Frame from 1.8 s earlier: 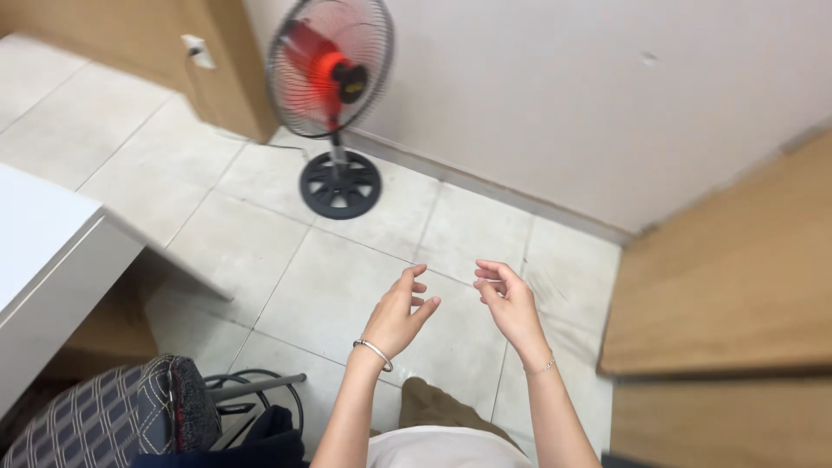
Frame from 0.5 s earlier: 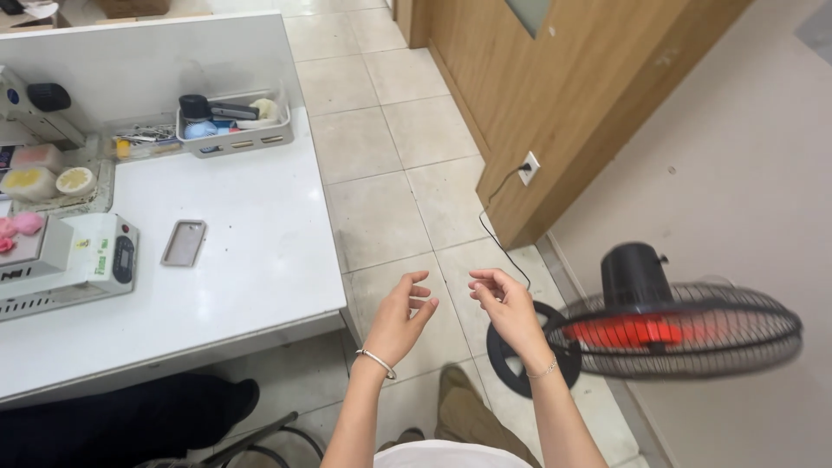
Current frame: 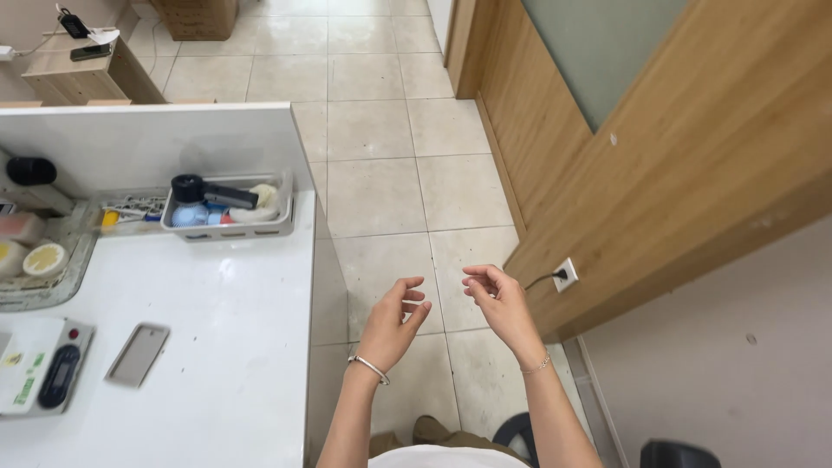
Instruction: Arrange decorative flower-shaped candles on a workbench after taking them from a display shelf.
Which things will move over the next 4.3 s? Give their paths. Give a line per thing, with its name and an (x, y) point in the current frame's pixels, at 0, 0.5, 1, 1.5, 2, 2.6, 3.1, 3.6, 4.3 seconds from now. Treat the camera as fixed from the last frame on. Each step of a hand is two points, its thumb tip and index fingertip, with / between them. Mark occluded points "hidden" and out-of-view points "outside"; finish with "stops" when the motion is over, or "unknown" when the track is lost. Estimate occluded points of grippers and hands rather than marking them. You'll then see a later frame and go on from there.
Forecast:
left hand: (428, 303)/(421, 281) (408, 150)/(402, 140) (389, 32)/(383, 27) outside outside outside outside outside outside
right hand: (471, 282)/(465, 271) (440, 148)/(436, 145) (419, 43)/(417, 42) outside outside outside outside outside outside

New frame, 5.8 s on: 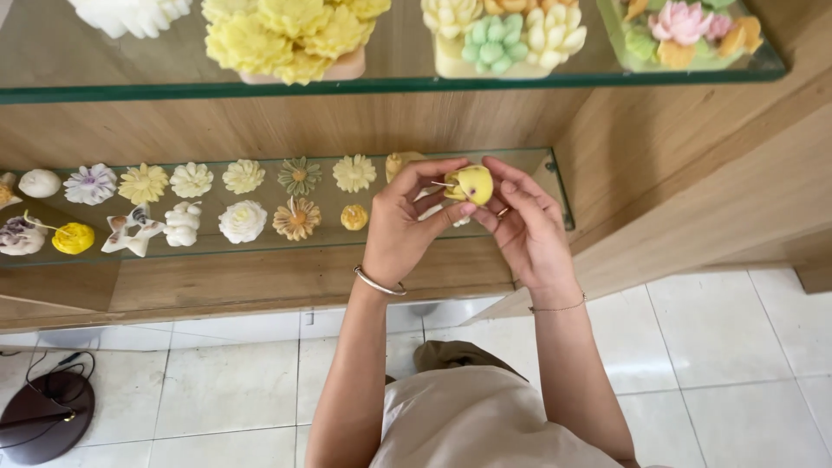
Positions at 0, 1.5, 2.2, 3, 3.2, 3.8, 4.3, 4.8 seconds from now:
small yellow cylindrical candle: (471, 185) outside outside outside outside outside outside outside
left hand: (470, 207)/(461, 164) outside outside outside outside outside outside outside
right hand: (510, 183)/(489, 162) outside outside outside outside outside outside outside

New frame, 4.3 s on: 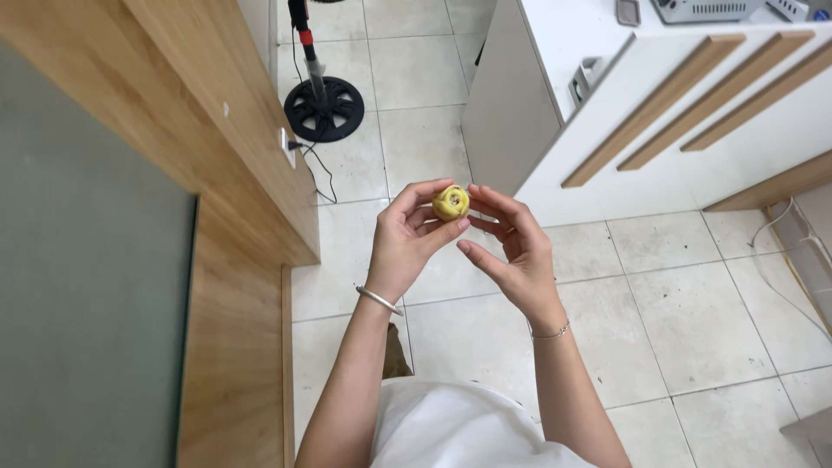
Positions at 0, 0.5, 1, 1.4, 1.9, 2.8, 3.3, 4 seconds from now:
small yellow cylindrical candle: (451, 203) (425, 60) outside outside outside outside outside outside
left hand: (463, 222)/(452, 183) (429, 71)/(427, 43) outside outside outside outside outside outside
right hand: (461, 242)/(480, 188) (416, 63)/(430, 33) outside outside outside outside outside outside

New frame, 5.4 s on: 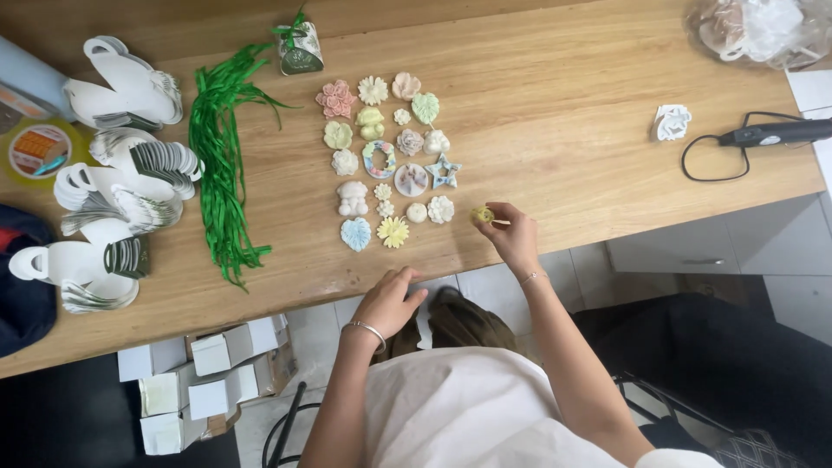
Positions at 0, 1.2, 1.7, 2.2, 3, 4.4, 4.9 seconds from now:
small yellow cylindrical candle: (482, 216) (466, 201) (466, 201) (467, 199) (467, 199) hidden hidden
left hand: (425, 292)/(416, 278) (460, 250)/(444, 237) (461, 250)/(445, 236) (467, 252)/(449, 238) (466, 266)/(444, 262) outside outside
right hand: (476, 219)/(487, 205) (462, 213)/(463, 193) (464, 215)/(465, 190) (479, 216)/(469, 192) (471, 171)/(457, 168) outside outside

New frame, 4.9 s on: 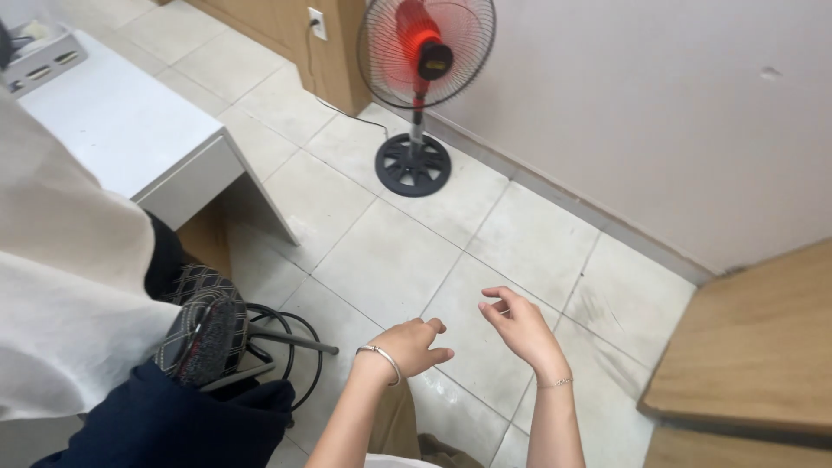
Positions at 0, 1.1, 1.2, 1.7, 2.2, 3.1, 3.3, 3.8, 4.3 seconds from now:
left hand: (450, 354)/(439, 330) (310, 83)/(301, 88) (303, 60)/(293, 65) outside/(253, 11) outside outside outside outside outside
right hand: (481, 305)/(483, 295) (319, 58)/(320, 60) (311, 36)/(312, 39) outside outside outside outside outside outside

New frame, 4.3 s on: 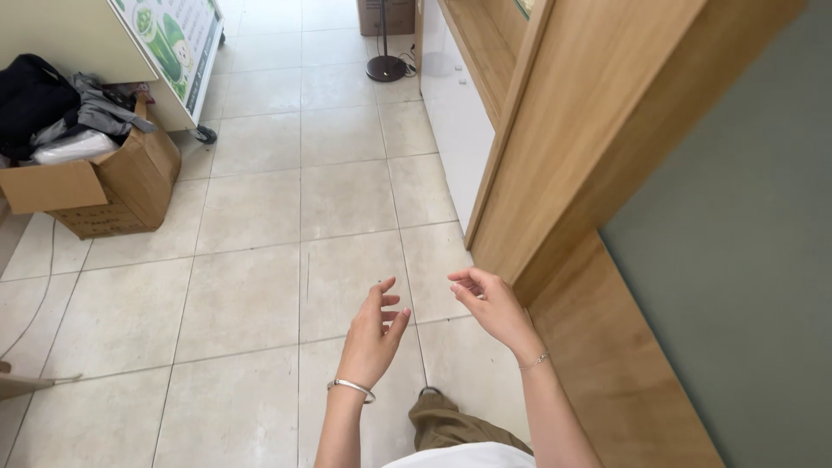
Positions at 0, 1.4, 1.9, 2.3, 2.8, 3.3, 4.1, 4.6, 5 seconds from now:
small cream flower candle: hidden (533, 5) (533, 5) (533, 5) (532, 3) outside (444, 29) (373, 90) (363, 168)
left hand: (408, 310)/(391, 281) (427, 34)/(430, 28) outside (491, 13)/(500, 10) (496, 19)/(506, 23) outside (441, 17)/(451, 29) (387, 78)/(382, 86) (378, 158)/(365, 180)
right hand: (454, 287)/(450, 280) (448, 43)/(449, 44) outside outside outside outside (436, 19)/(446, 15) (372, 78)/(374, 78) (367, 152)/(366, 154)

